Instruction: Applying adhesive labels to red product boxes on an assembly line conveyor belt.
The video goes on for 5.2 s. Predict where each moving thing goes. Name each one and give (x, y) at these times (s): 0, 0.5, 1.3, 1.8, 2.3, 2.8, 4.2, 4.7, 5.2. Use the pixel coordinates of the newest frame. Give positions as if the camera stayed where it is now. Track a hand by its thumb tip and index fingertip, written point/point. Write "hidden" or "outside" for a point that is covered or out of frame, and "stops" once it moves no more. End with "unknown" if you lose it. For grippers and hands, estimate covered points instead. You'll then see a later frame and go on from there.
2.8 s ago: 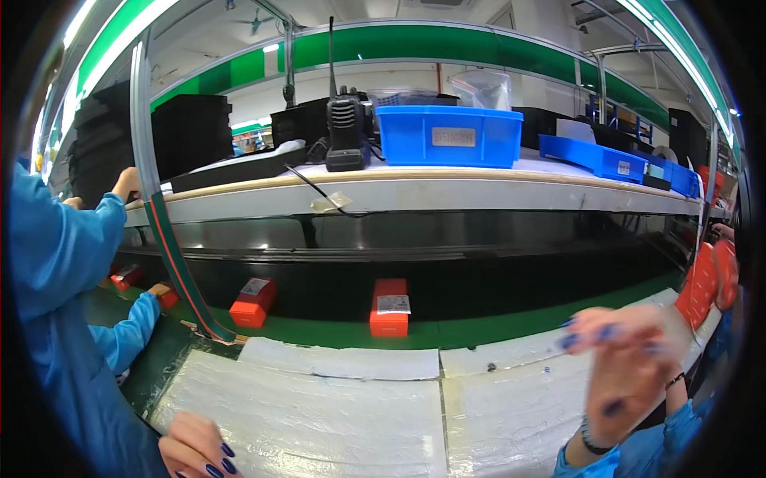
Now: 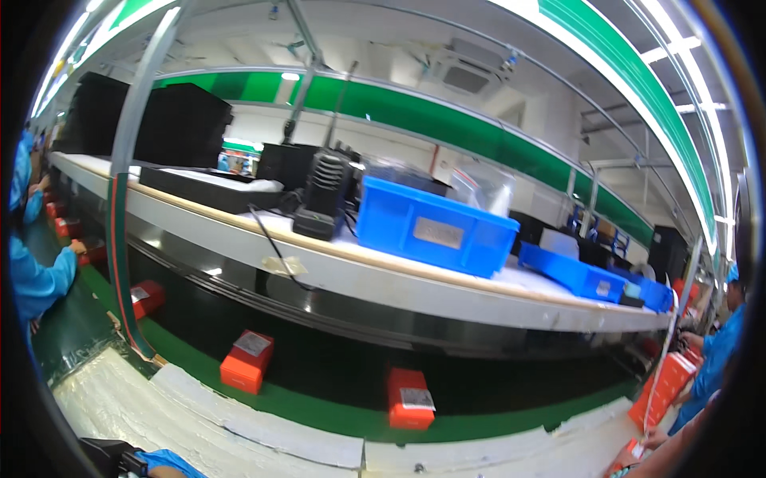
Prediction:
red product box: (410, 398) (410, 398) (380, 470) outside outside outside outside outside (609, 457)
white barcode label: (416, 398) (416, 398) (382, 468) outside outside (401, 475) outside outside (569, 456)

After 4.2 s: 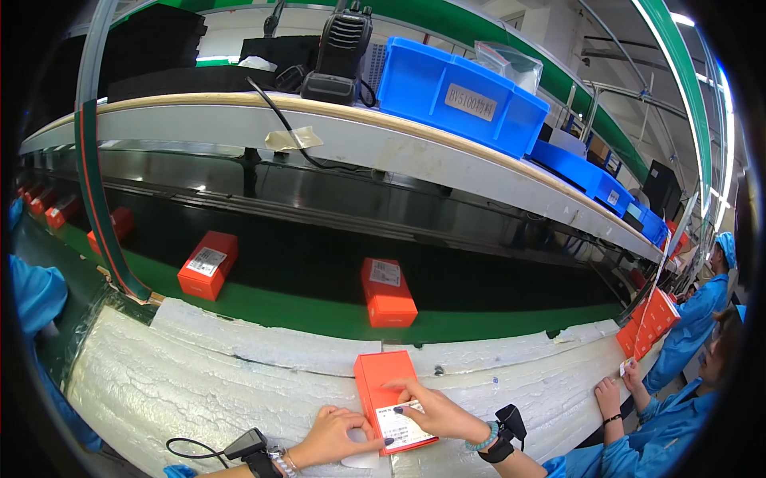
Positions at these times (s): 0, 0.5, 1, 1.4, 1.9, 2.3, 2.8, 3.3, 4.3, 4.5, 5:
red product box: (394, 399) (408, 399) (620, 373) (620, 373) (620, 373) (620, 373) (620, 373) (620, 373) hidden hidden hidden
red product box: (388, 293) (388, 293) (388, 293) (430, 287) (408, 395) (415, 412) (415, 412) (415, 412) (415, 412) (415, 412) (488, 399)
white barcode label: (405, 425) (412, 424) (577, 366) hidden hidden hidden hidden hidden hidden hidden hidden
white barcode label: (384, 272) (384, 272) (384, 272) (439, 263) (424, 370) (444, 400) (402, 456) (457, 426) (429, 438) (420, 442) (516, 412)
white label backing papers: (357, 452) (340, 439) hidden hidden hidden (330, 442) (348, 465) (321, 439) (327, 439) (327, 437) hidden
left hand: (382, 447)/(365, 441) (348, 417)/(350, 424) (359, 429)/(361, 435) (361, 433)/(359, 438) (344, 410)/(340, 406) (342, 414)/(353, 409) (367, 439)/(378, 427) (332, 399)/(340, 406) (386, 475)/(402, 461) (384, 471)/(399, 458) (351, 426)/(364, 420)
right hand: (401, 410)/(387, 386) (392, 417)/(384, 395) (438, 327)/(446, 298) (412, 300)/(432, 282) (410, 426)/(417, 389) (431, 392)/(426, 366) (391, 443)/(367, 422) (451, 416)/(443, 395) (420, 430)/(403, 407) (416, 434)/(399, 414) (465, 412)/(461, 399)

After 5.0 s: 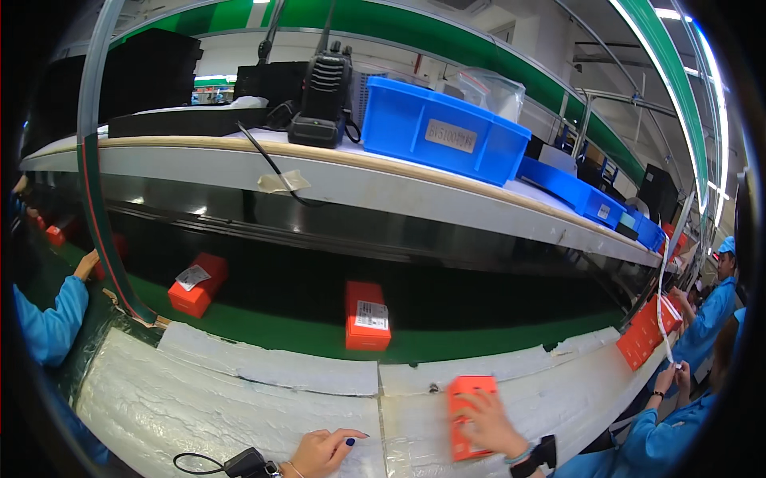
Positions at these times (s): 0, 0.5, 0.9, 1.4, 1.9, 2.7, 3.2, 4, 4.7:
red product box: (473, 416) (584, 396) (584, 396) (584, 396) (584, 396) (584, 396) (584, 396) hidden hidden
red product box: (366, 315) (374, 315) (389, 334) (394, 415) (390, 410) stops
white barcode label: (498, 431) (563, 398) (563, 398) hidden hidden hidden hidden hidden hidden
white barcode label: (371, 315) (379, 314) (395, 334) (398, 419) (349, 451) (394, 422) (395, 431) (385, 437) (563, 392)
white label backing papers: hidden hidden hidden (339, 469) (336, 475) (321, 469) (318, 473) (303, 444) (298, 441)
left hand: (348, 441)/(360, 436) (356, 445)/(353, 450) (359, 450)/(348, 457) (351, 440)/(351, 441) (350, 444)/(357, 443) (348, 440)/(343, 437) (356, 463)/(371, 451) (358, 462)/(367, 448) (354, 449)/(347, 449)
right hand: (460, 428)/(456, 416) (382, 352)/(400, 323) (383, 362)/(408, 335) (408, 452)/(422, 416) (384, 440)/(369, 426) (422, 420)/(410, 388) (404, 427)/(393, 405) (388, 432)/(379, 413) (387, 368)/(394, 340)

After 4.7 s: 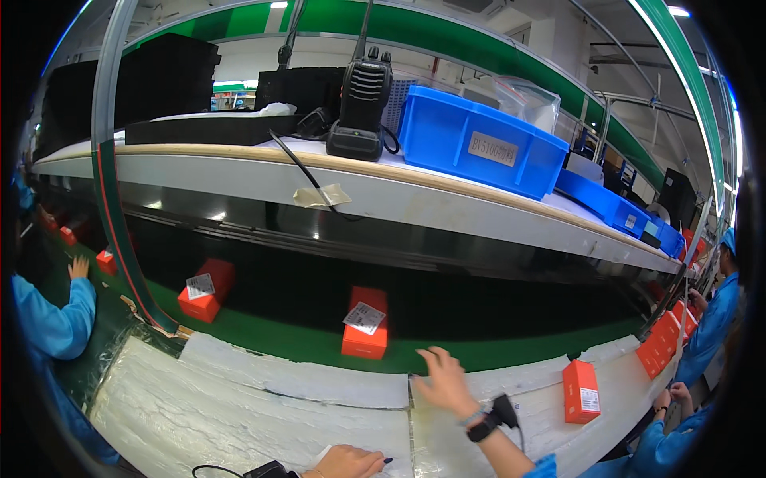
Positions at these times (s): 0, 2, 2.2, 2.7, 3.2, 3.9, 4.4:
white barcode label: (364, 318) (370, 461) (375, 446) (433, 435) (435, 435) (429, 433) (427, 435)
white label backing papers: (326, 454) (335, 477) (322, 468) outside outside stops
left hand: (382, 462)/(375, 461) (364, 443)/(374, 431) (348, 426)/(367, 428) (366, 440)/(369, 447) (392, 477)/(404, 461) outside/(409, 470) outside/(408, 469)
right hand: (416, 380)/(424, 351) (383, 460)/(367, 436) (407, 464)/(389, 448) (443, 436)/(432, 406) (439, 440)/(427, 416) (438, 440)/(427, 418) (433, 441)/(420, 421)

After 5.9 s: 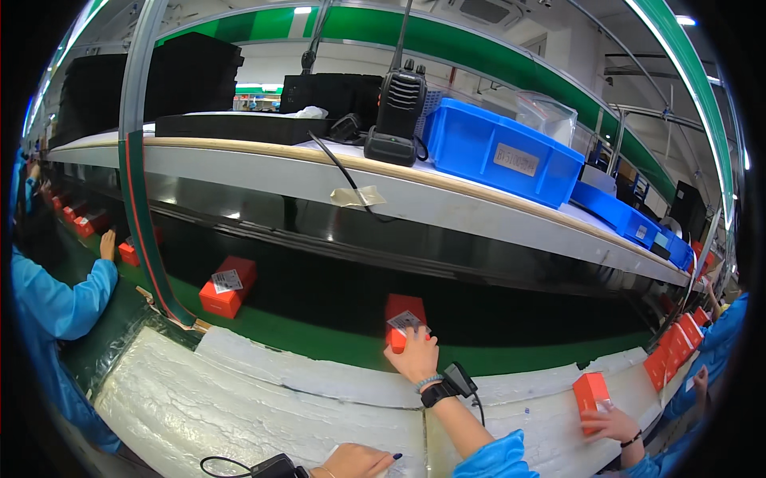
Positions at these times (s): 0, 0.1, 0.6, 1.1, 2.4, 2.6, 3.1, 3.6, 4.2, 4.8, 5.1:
red product box: (406, 323) (412, 342) (430, 438) (430, 438) (430, 438) (430, 438) (430, 438) (430, 438) (461, 434) (597, 403) (597, 403)
red product box: (227, 287) (227, 287) (227, 287) (227, 287) (227, 287) (227, 287) (227, 287) (227, 287) (227, 287) (227, 287) (381, 319)
white barcode label: (405, 321) (414, 339) (428, 454) (405, 464) (448, 454) (447, 455) (444, 459) (439, 460) (541, 439) (606, 411) (606, 411)
white barcode label: (226, 281) (226, 281) (226, 281) (226, 281) (226, 281) (226, 281) (226, 281) (226, 281) (226, 281) (226, 281) (385, 319)
white label backing papers: hidden hidden outside outside outside outside outside outside (321, 462) (340, 467) (350, 469)
left hand: (393, 459)/(381, 463) (390, 458)/(379, 462) (391, 447)/(393, 450) (395, 459)/(402, 459) outside outside outside outside outside/(390, 474) (402, 472)/(389, 470) (402, 460)/(378, 468)
right hand: (390, 349)/(411, 328) (400, 369)/(424, 343) outside/(426, 460) (402, 468)/(393, 442) (435, 458)/(420, 433) (435, 458)/(420, 434) (433, 459)/(418, 436) (433, 459)/(418, 437) (449, 455)/(437, 439) (397, 372)/(409, 337) (367, 341)/(390, 323)

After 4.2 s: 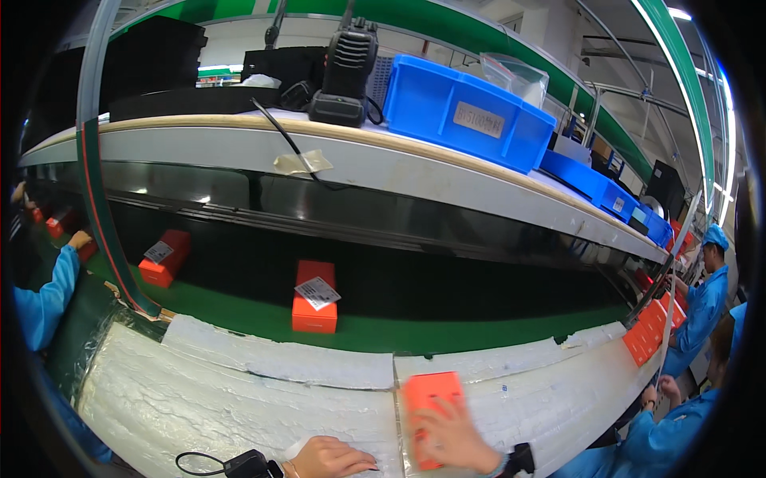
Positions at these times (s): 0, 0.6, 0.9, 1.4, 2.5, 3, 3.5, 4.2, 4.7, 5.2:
red product box: (436, 418) (581, 383) (581, 383) (581, 383) (581, 383) (581, 383) (581, 383) hidden hidden hidden
red product box: (315, 296) (315, 296) (344, 294) (385, 413) (391, 421) (391, 421) (391, 421) (386, 420) (534, 388) (568, 383)
red product box: (165, 257) (165, 257) (165, 257) (165, 257) (165, 257) (165, 257) (165, 257) (165, 257) (165, 257) (275, 288)
white barcode label: (516, 427) (591, 392) (591, 392) (591, 392) hidden hidden hidden hidden hidden hidden
white barcode label: (317, 293) (317, 293) (347, 294) (390, 424) (433, 424) (407, 442) (404, 442) (392, 456) (552, 401) (581, 392)
white barcode label: (158, 251) (158, 251) (158, 251) (158, 251) (158, 251) (158, 251) (158, 251) (158, 251) (158, 251) (272, 281)
white label backing papers: (294, 451) (315, 455) (325, 456) (341, 458) (310, 451) outside outside outside hidden hidden
left hand: (371, 465)/(366, 461) (378, 458)/(366, 456) (377, 445)/(354, 453) (347, 416)/(350, 419) (328, 405)/(337, 415) (377, 461)/(371, 465) unknown
right hand: (427, 438)/(413, 422) (366, 350)/(377, 313) (335, 318)/(357, 298) (383, 448)/(398, 409) (441, 421)/(444, 405) (404, 434)/(386, 408) (402, 434)/(386, 410) (365, 433)/(358, 415) (505, 394)/(503, 379) (288, 328)/(308, 293)

